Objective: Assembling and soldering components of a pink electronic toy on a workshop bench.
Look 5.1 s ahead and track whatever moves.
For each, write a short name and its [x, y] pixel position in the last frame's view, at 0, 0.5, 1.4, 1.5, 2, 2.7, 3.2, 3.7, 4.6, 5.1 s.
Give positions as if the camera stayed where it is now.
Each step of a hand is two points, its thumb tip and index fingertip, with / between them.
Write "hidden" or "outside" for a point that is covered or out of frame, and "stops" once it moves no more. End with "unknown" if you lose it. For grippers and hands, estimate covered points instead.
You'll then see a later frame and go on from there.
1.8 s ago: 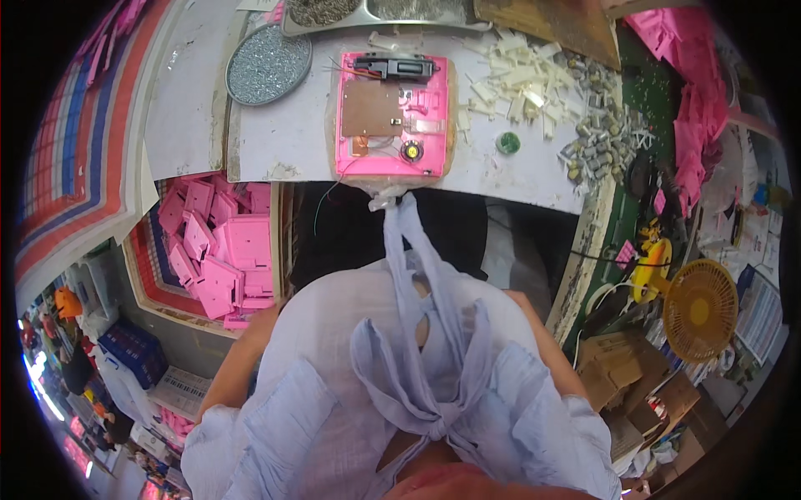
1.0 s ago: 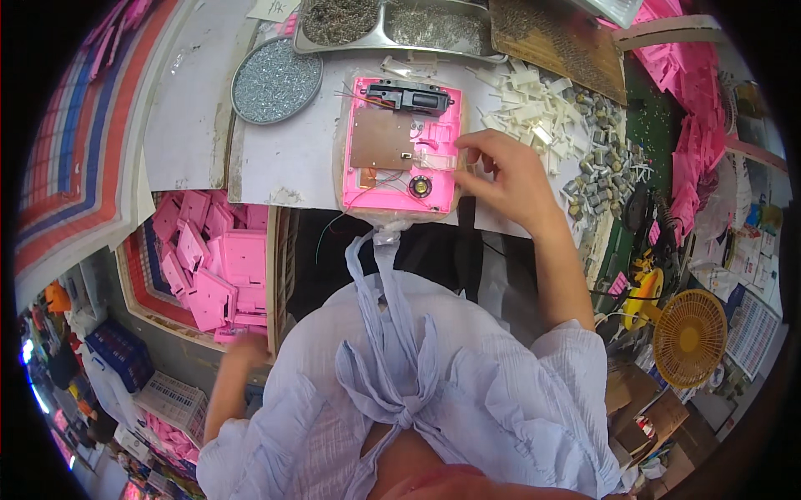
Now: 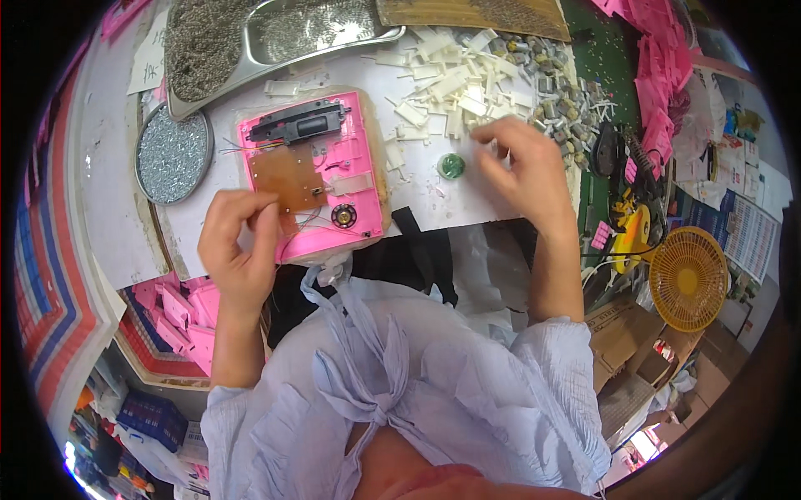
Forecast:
small silver motor with white gear: hidden hidden [455, 210] [460, 225] [491, 209] [495, 219] [496, 173] [462, 189] [385, 226] [392, 250]
left hand: [268, 205]/[269, 197] [290, 237]/[288, 232] [443, 222]/[429, 211] [446, 237]/[431, 231] [469, 18]/[449, 9] [462, 13]/[450, 6] [480, 3]/outside [390, 195]/[392, 178] [369, 253]/[362, 219] [365, 256]/[358, 244]
right hand: [485, 150]/[480, 137] [513, 134]/[513, 126] [458, 227]/[464, 200] [469, 254]/[470, 224] [494, 234]/[475, 182] [495, 244]/[486, 196] [493, 192]/[494, 159] [463, 171]/[448, 149] [388, 249]/[376, 204] [387, 260]/[381, 235]

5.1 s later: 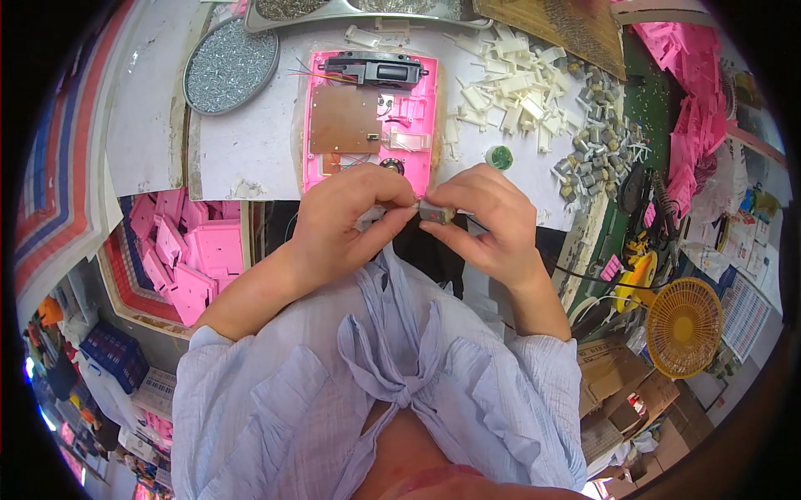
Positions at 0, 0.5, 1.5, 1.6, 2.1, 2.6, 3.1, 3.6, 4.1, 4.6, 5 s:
small silver motor with white gear: [436, 214] [414, 209] [418, 105] [418, 106] [416, 109] hidden hidden hidden hidden hidden hidden
thin yellow and blue wire pair: [328, 77] [328, 77] [328, 77] [338, 77] [341, 97] [327, 104] [333, 100] [324, 101] [364, 91] [386, 88] [379, 90]
left hand: [404, 215]/[405, 198] [389, 208]/[386, 196] [364, 152]/[373, 121] [333, 105]/[335, 68] [335, 117]/[332, 109] [332, 116]/[327, 105] [326, 110]/[321, 103] [328, 109]/[322, 101] [340, 116]/[333, 97] [378, 97]/[375, 88] [355, 100]/[356, 90]
right hand: [425, 225]/[432, 194] [414, 219]/[415, 197] [421, 120]/[426, 94] [419, 123]/[423, 98] [427, 120]/[429, 96] [364, 102]/[346, 91] [368, 103]/[359, 89] [352, 100]/[339, 85] [387, 99]/[386, 86] [399, 96]/[405, 86] [404, 99]/[409, 89]

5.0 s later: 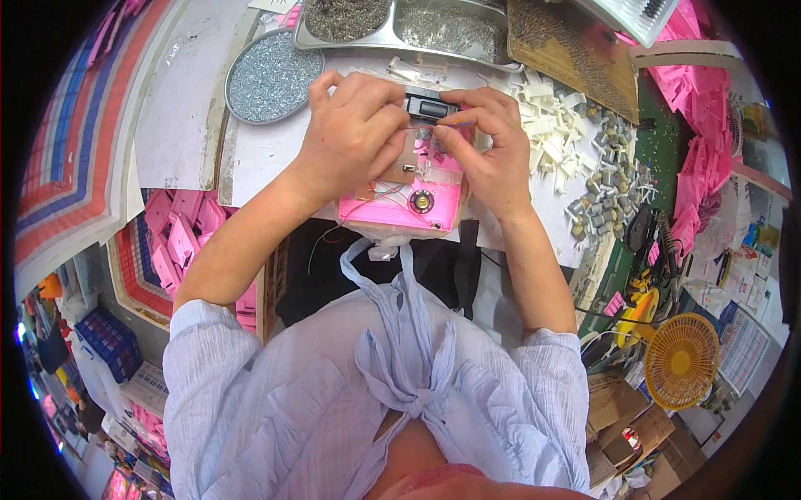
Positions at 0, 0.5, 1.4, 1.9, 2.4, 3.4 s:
black soldering iron: hidden hidden [661, 272] [667, 294] [528, 216] [521, 215]
left hand: [395, 130]/[398, 121] [396, 130]/[398, 105] [427, 137]/[436, 130] [434, 147]/[437, 140] stops
right hand: [440, 135]/[446, 126] [447, 137]/[452, 129] [657, 281]/[655, 281] [662, 321]/[667, 303] [508, 213]/[523, 195] [499, 211]/[512, 195]

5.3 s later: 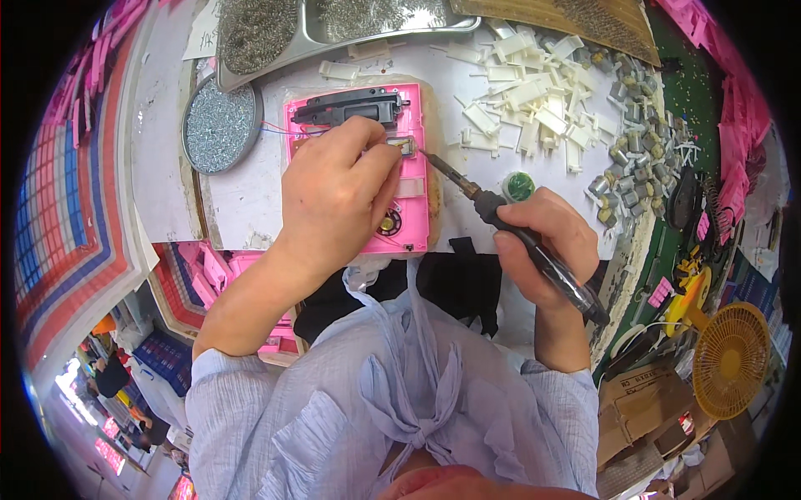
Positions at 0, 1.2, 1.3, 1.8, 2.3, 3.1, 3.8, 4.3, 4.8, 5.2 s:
black soldering iron: [519, 234] [503, 240] [501, 241] [522, 244] [529, 242] [526, 238] [450, 132] [406, 116] [411, 124] [511, 159]
thin red and blue wire pair: [279, 130] [279, 130] [279, 130] [279, 130] [279, 130] [279, 130] [353, 133] [346, 131] [351, 142] [355, 135]
left hand: [390, 166]/[392, 153] [391, 168]/[394, 158] [391, 167]/[393, 158] [390, 167]/[393, 159] [387, 165]/[392, 155] [386, 172]/[391, 143] [357, 140]/[353, 129] [351, 141]/[352, 134] [353, 150]/[347, 140] [351, 147]/[339, 143]
right hand: [492, 232]/[507, 209] [474, 235]/[487, 217] [473, 234]/[488, 218] [494, 238]/[515, 221] [505, 236]/[524, 218] [502, 232]/[522, 213] [410, 160]/[418, 87] [368, 129]/[353, 61] [384, 134]/[369, 75] [475, 165]/[497, 121]

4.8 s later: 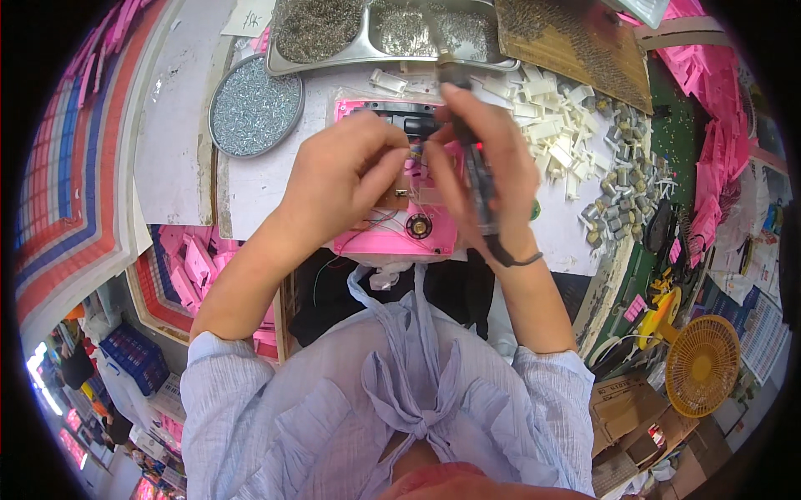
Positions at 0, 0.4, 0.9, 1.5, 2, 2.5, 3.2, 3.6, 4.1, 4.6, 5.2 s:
black soldering iron: [467, 144] [542, 184] [498, 216] [488, 219] [495, 210] [495, 205] [506, 217] [508, 217] [505, 216] [493, 205] [495, 209]
left hand: [400, 157]/[396, 146] [395, 154]/[384, 148] [388, 149]/[378, 144] [391, 150]/[380, 144] [392, 149]/[380, 145] stops
right hand: [435, 148]/[448, 96] [513, 185]/[537, 153] [479, 214]/[487, 193] [469, 215]/[478, 196] [478, 206]/[479, 186] [471, 202]/[481, 179] [487, 213]/[498, 192] [489, 216]/[500, 194] [486, 213]/[497, 192] [471, 199]/[479, 178] [472, 204]/[480, 182]

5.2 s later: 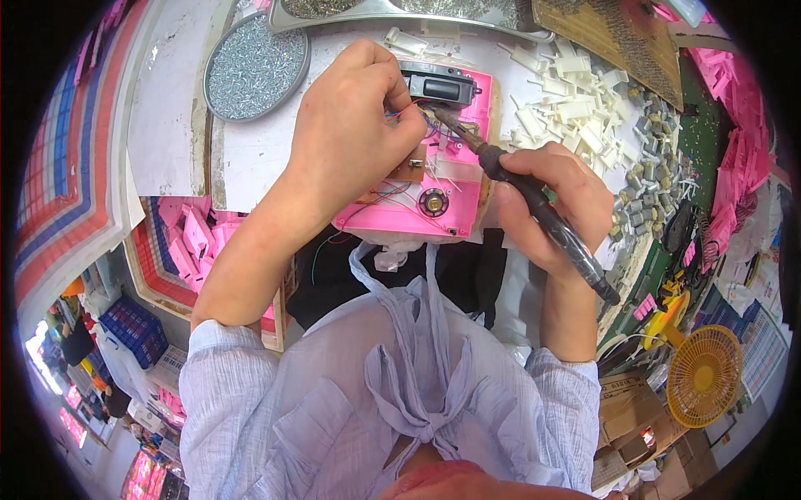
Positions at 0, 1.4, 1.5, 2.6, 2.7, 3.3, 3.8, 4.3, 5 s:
black soldering iron: [523, 190] [504, 158] [500, 154] [541, 244] [539, 243] [563, 243] [569, 240] [546, 244] [566, 252]
thin red and blue wire pair: [417, 107] hidden hidden [383, 100] stops
left hand: [407, 108]/[394, 106] [435, 157]/[432, 148] [437, 156]/[432, 147] [413, 185]/[426, 170] [415, 186]/[425, 172] [411, 185]/[422, 173] [415, 188]/[431, 175] [415, 185]/[427, 176] [410, 184]/[419, 175]
right hand: [496, 182]/[510, 158] [470, 166]/[483, 120] [460, 161]/[470, 114] [511, 239]/[512, 217] [510, 237]/[511, 216] [544, 240]/[549, 213] [553, 240]/[559, 215] [521, 243]/[524, 219] [549, 251]/[555, 224]

